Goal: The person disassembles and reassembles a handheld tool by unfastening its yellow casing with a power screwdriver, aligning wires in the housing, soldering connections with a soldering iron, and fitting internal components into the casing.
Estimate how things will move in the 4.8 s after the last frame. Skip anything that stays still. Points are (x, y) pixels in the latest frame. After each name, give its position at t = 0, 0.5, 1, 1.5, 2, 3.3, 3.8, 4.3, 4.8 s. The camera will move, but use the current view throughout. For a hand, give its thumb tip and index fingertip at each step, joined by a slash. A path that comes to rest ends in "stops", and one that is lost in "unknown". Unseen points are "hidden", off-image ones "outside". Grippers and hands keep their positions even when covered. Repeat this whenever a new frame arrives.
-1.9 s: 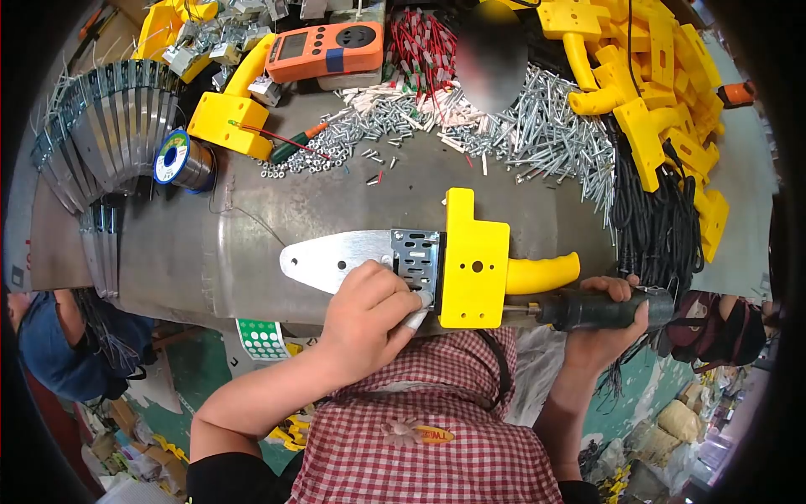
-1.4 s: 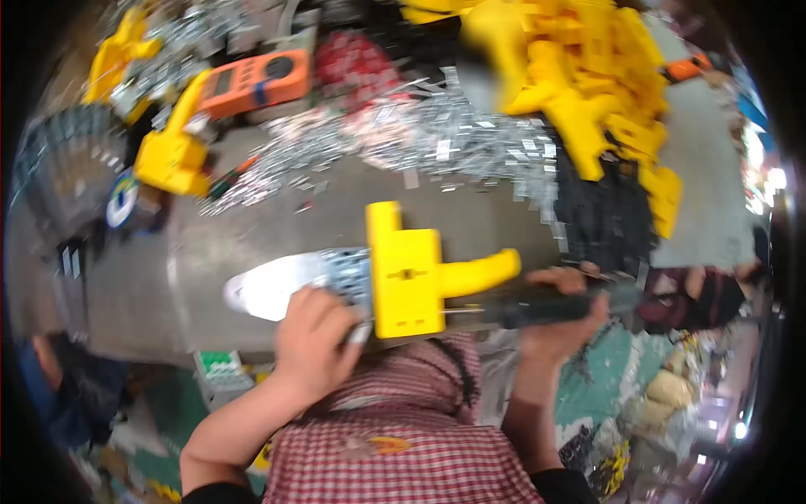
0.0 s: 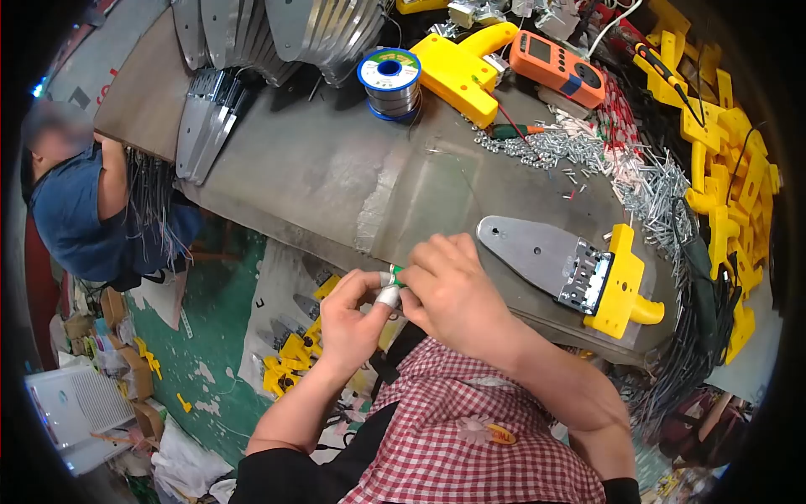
green sticker sheet: (394, 277) (407, 304) (405, 299) (403, 294) stops
indicator light with red wires: hidden hidden hidden hidden hidden hidden hidden (657, 288) (673, 258)
left hand: (393, 295)/(390, 285) (370, 289)/(370, 279) (533, 268)/(577, 224) (534, 299)/(556, 260) (626, 149)/(621, 126) (596, 159)/(592, 108) (579, 157)/(589, 103) (608, 270)/(626, 260) (419, 372)/(444, 364)
right hand: (408, 298)/(412, 286) (467, 272)/(471, 257) (649, 253)/(643, 242) (606, 145)/(610, 144) (631, 167)/(633, 175) (619, 158)/(615, 164) (628, 143)/(628, 149) (656, 298)/(653, 286) (668, 281)/(667, 272)

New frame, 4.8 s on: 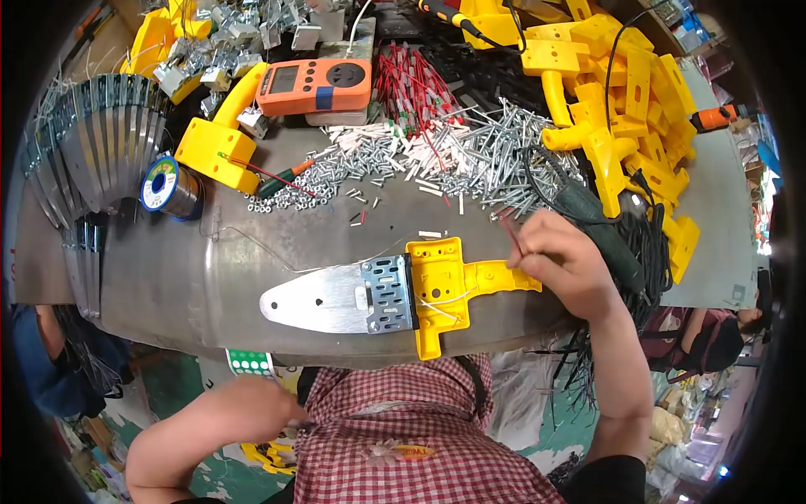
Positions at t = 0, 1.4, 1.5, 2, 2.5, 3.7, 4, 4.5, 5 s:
yellow-handled tool with metal plate: (413, 292) (416, 288) (415, 288) (416, 286) (418, 290) (424, 375) (421, 375) (414, 325) (418, 330)
indicator light with red wires: (513, 237) (467, 247) (456, 251) (454, 250) (465, 245) (361, 439) (370, 434) (412, 269) (427, 291)
left hand: (284, 427)/(307, 414) (404, 323)/(390, 244) (404, 323)/(390, 244) (401, 323)/(391, 243) (410, 318)/(396, 243) (414, 407)/(413, 370) (421, 402)/(419, 373) (403, 273)/(412, 265) (390, 290)/(392, 280)
right hand: (514, 268)/(509, 257) (453, 254)/(450, 241) (446, 256)/(450, 246) (441, 252)/(447, 242) (448, 254)/(453, 245) (496, 419)/(494, 383) (485, 423)/(486, 386) (493, 315)/(493, 295) (458, 294)/(459, 279)

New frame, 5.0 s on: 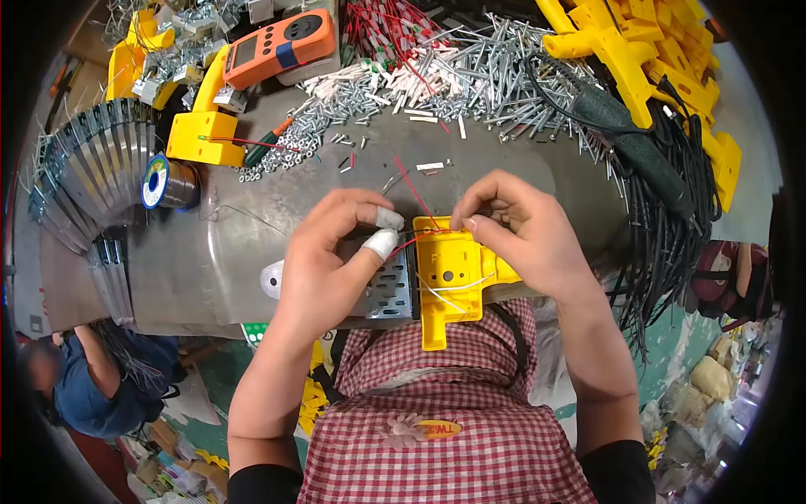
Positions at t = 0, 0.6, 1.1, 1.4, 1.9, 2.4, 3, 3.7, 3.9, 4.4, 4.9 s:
indicator light with red wires: (426, 229) (407, 194) (414, 210) (399, 208) (400, 201) (401, 203) (398, 199) (395, 190) (397, 195) (395, 177) (399, 177)
left hand: (383, 234)/(384, 222) (435, 257)/(441, 231) (392, 267)/(389, 246) (386, 250)/(387, 230) (389, 246)/(387, 224) (322, 220)/(322, 212) (370, 260)/(366, 245) (367, 258)/(354, 246) (353, 246)/(342, 235) (371, 237)/(367, 219) (366, 85)/(369, 63)
right hand: (463, 229)/(462, 210) (446, 243)/(448, 228) (447, 256)/(437, 238) (411, 247)/(413, 231) (412, 240)/(415, 238) (407, 261)/(418, 252) (401, 268)/(399, 253) (392, 256)/(401, 247) (402, 249)/(413, 241) (396, 248)/(408, 239) (403, 257)/(405, 249)

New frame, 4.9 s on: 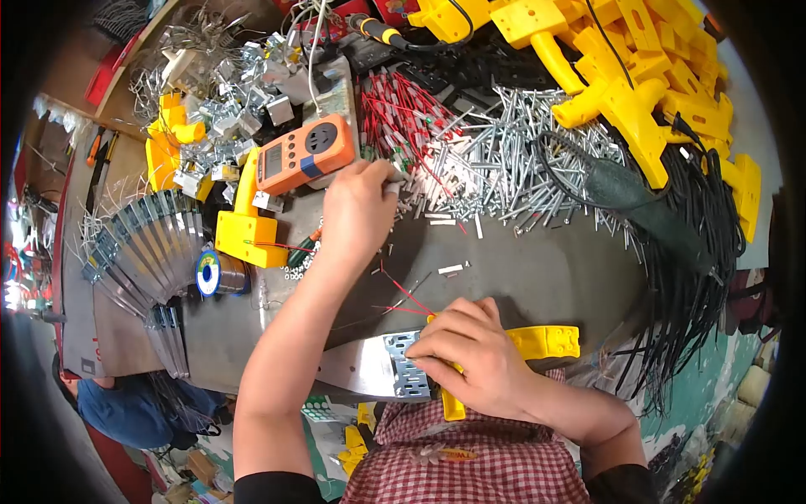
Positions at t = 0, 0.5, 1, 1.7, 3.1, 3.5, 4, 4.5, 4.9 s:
indicator light with red wires: (413, 302) (403, 314) (410, 311) (405, 316) (440, 331) stops
black power cord: hidden hidden hidden hidden (737, 325) (656, 262) (641, 253) (643, 261) (636, 270)
small white insulating sleeve: hidden (376, 356) (375, 352) (415, 353) hidden hidden hidden hidden hidden
small white insulating sleeve: (450, 268) (450, 268) (450, 268) (450, 268) (450, 268) (450, 268) (446, 268) (442, 268) (440, 288)
left hand: (387, 190)/(387, 169) (368, 361)/(359, 346) (372, 359)/(363, 333) (378, 355)/(385, 343) (598, 461)/(637, 378) (477, 325)/(495, 293) (447, 266)/(452, 250) (427, 278)/(430, 258) (441, 296)/(444, 275)
right hand: (420, 362)/(421, 356) (413, 362)/(420, 355) (418, 360)/(421, 354) (436, 361)/(437, 348) unknown

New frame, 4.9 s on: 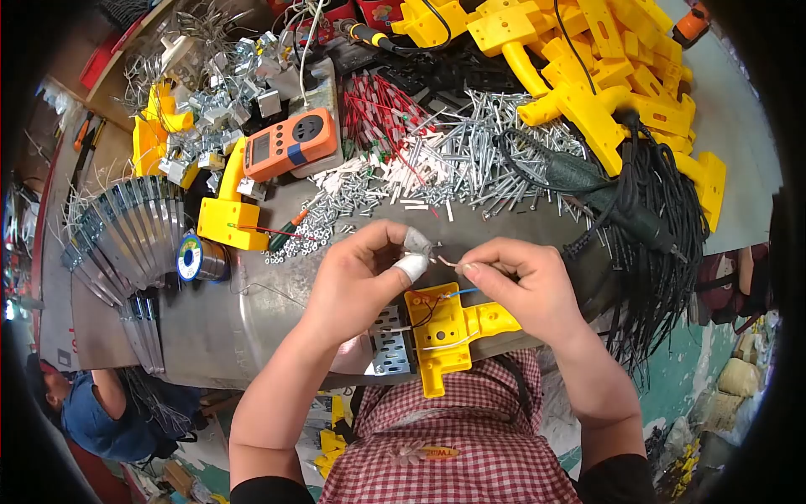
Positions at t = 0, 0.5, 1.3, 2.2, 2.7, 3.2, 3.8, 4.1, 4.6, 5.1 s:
indicator light with red wires: (423, 299) (423, 299) (423, 299) (423, 299) (423, 299) (364, 286) (399, 329) (395, 328) (404, 312) (401, 310)
black power cord: (594, 232) (589, 225) (587, 220) (590, 283) (561, 238) (530, 248) (527, 253) (525, 260) (531, 248) (521, 257)
small white insulating sleeve: (418, 256) (429, 252) (424, 245) hidden hidden hidden (412, 345) stops
left hand: (419, 263)/(421, 244) (427, 260)/(431, 239) (431, 254)/(430, 236) (442, 437)/(417, 427) (430, 403)/(449, 369) (383, 356)/(375, 343) (391, 325)/(390, 314) (400, 329)/(396, 302) (395, 317)/(369, 274) (390, 317)/(373, 277)
right hand: (469, 270)/(463, 264) (461, 270)/(456, 268) (453, 250)/(455, 248) (485, 405)/(469, 394) (424, 288)/(425, 275) (391, 300)/(405, 288) (404, 335)/(424, 323) (416, 326)/(404, 314) (427, 257)/(415, 266) (414, 299)/(418, 303)

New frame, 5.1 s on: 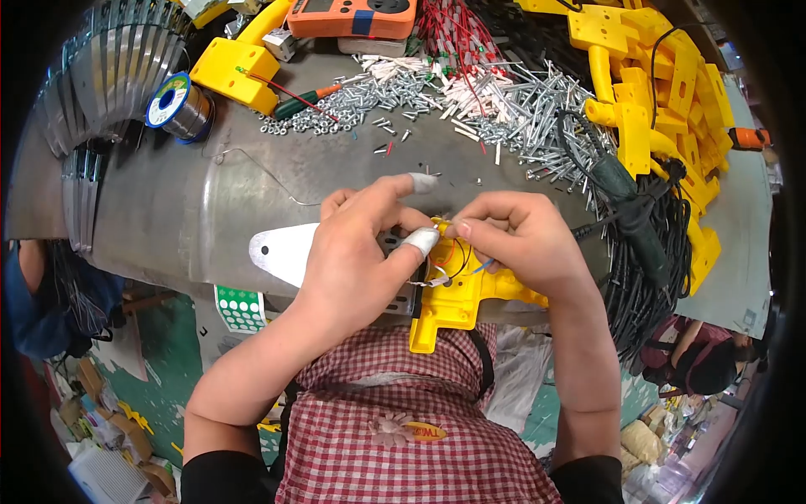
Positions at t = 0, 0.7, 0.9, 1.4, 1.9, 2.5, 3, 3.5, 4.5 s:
indicator light with red wires: (441, 236) (443, 242) (442, 271) (447, 266) (447, 250) stops
black power cord: (594, 227) (595, 249) (595, 246) (598, 236) (597, 236) (601, 232) (623, 239) stops
left hand: (417, 241)/(416, 184) (434, 251)/(421, 221) (433, 255)/(442, 233) (419, 250)/(429, 226) (427, 244)/(415, 186) (402, 229)/(404, 200) (470, 226)/(503, 199) (450, 200)/(493, 178) (468, 202)/(479, 177)
right hand: (459, 228)/(453, 236) (449, 229)/(449, 235) (437, 234)/(437, 243) (446, 255)/(445, 245) (446, 246)/(449, 244) (469, 217)/(465, 218) (494, 239)/(481, 223) (500, 221)/(488, 214) (497, 223)/(504, 213)

